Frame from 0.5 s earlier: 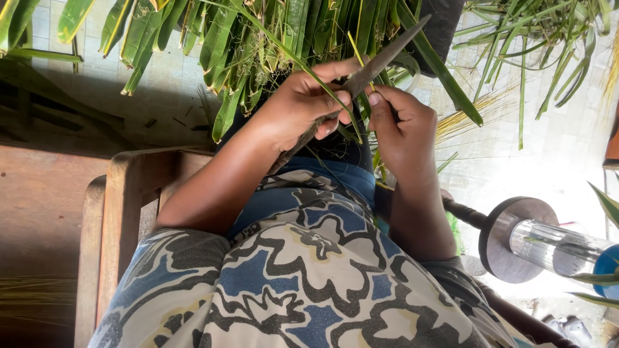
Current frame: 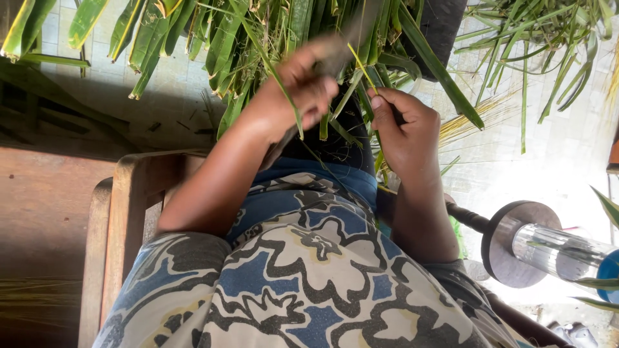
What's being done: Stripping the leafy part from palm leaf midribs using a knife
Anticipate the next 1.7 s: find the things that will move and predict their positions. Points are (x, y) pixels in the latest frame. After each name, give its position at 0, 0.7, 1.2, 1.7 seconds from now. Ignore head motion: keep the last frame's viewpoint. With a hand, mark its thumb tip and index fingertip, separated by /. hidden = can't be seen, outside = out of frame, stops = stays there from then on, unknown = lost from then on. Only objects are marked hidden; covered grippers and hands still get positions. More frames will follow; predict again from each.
long pointed knife: (331, 68) (391, 103) (406, 107) (393, 70)
palm leaflet with exposed yellow midrib: (375, 95) (400, 92) (422, 104) (407, 65)
thin green leaf strip: (273, 70) (260, 41) stops
left hand: (332, 79)/(334, 39) (379, 121)/(404, 77) (395, 118)/(425, 87) (387, 82)/(412, 42)
right hand: (376, 101)/(372, 91) (399, 91)/(387, 100) (423, 111)/(406, 123) (410, 74)/(399, 93)

